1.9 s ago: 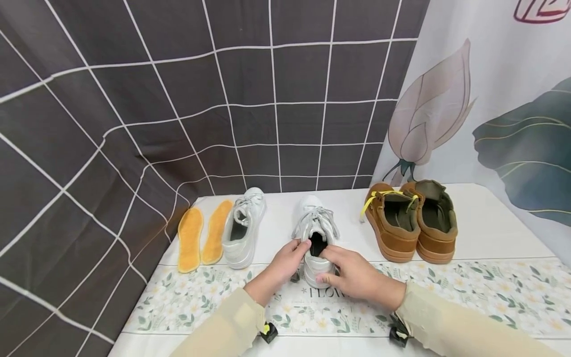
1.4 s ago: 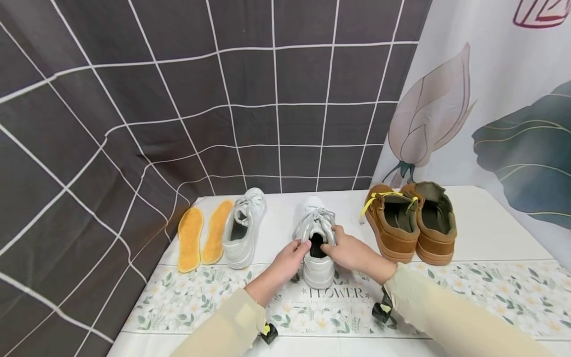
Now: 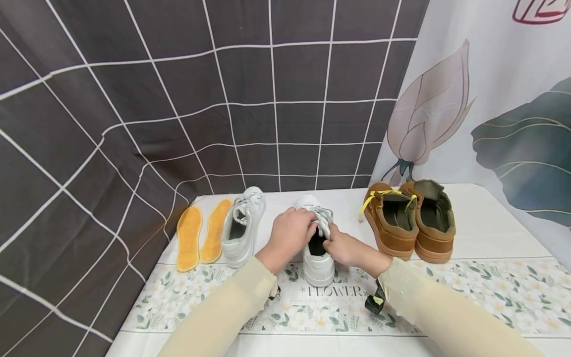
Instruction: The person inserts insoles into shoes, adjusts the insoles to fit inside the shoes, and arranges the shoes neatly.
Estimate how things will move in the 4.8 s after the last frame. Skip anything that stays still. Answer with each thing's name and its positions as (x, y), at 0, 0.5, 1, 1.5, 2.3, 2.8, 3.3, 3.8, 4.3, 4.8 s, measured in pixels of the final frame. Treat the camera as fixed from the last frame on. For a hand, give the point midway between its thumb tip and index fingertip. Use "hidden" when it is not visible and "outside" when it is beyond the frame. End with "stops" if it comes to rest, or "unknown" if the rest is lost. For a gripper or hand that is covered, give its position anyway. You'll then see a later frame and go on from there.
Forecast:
orange insole: (215, 232) (215, 232) (215, 232) (215, 232) (216, 232) (217, 231) (216, 231) (216, 231) (211, 232) (203, 231)
left hand: (319, 223) (316, 212) (310, 212) (265, 194) (218, 209) (224, 223) (223, 224) (224, 224) (218, 225) (209, 224)

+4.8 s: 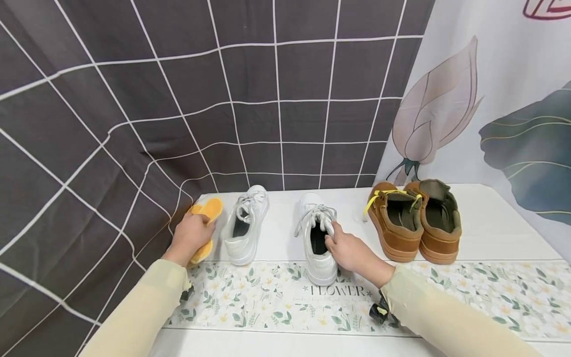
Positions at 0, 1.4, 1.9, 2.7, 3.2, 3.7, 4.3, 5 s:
orange insole: (206, 228) (217, 231) (227, 233) (264, 249) (295, 256) (307, 255) (315, 254) (321, 248)
left hand: (212, 222) (222, 228) (234, 227) (278, 243) (304, 253) (311, 254) (318, 252) (318, 243)

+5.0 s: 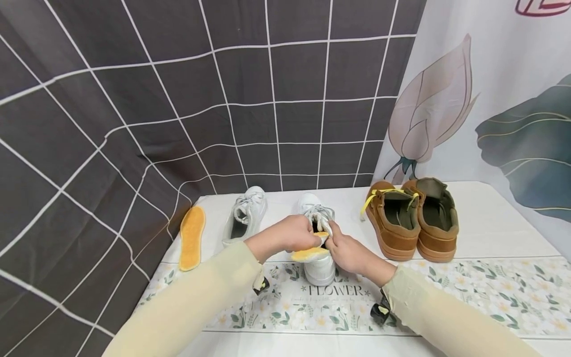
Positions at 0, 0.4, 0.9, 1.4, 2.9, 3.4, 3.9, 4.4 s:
left hand: (315, 243) (318, 244) (323, 249) (320, 251) (328, 249) (327, 246) (328, 243) (330, 239)

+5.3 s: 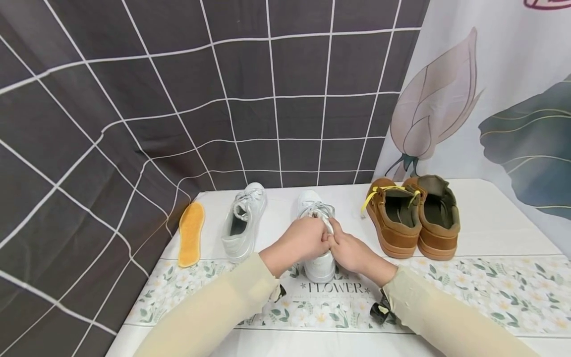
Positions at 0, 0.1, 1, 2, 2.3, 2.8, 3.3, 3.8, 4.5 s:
left hand: (327, 246) (326, 246) (327, 244) (330, 264) (332, 263) (332, 265) (332, 257) (301, 236) (301, 237)
right hand: (333, 224) (333, 225) (332, 223) (332, 224) (332, 224) (332, 224) (332, 223) (330, 236) (321, 269)

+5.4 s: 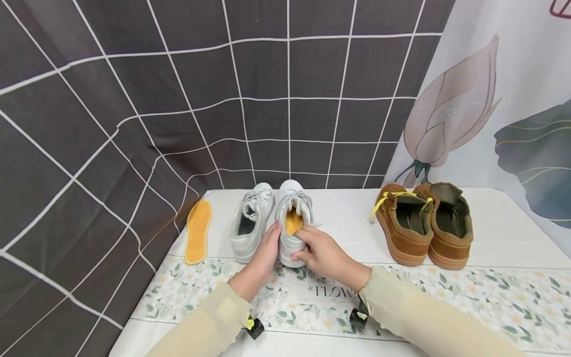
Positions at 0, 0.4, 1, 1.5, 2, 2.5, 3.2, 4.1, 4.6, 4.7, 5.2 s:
white sneaker: (252, 223) (252, 223) (252, 223) (252, 223) (252, 223) (252, 223) (250, 219) (249, 220) (242, 220) (241, 219) (235, 209)
left hand: (282, 223) (279, 224) (274, 232) (270, 257) (247, 257) (221, 240) (223, 228) (229, 225) (226, 224) (226, 223) (220, 212)
right hand: (295, 253) (287, 252) (285, 252) (287, 250) (285, 239) (262, 237) (238, 242) (240, 248) (238, 250) (237, 251) (238, 242)

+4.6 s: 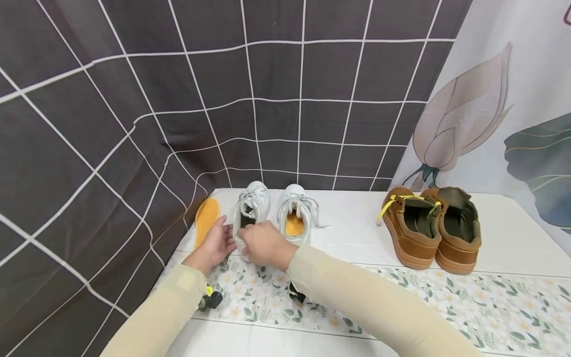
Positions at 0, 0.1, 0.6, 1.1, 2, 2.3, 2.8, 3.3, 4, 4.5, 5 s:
white sneaker: (250, 218) (249, 218) (245, 207) (264, 201) (336, 217) (349, 232) (346, 240) stops
left hand: (234, 222) (234, 221) (230, 210) (246, 206) (323, 222) (340, 233) (339, 243) stops
right hand: (246, 248) (245, 249) (248, 239) (273, 243) (350, 271) (362, 281) (356, 283) (351, 274) (350, 228) (354, 219) (355, 218)

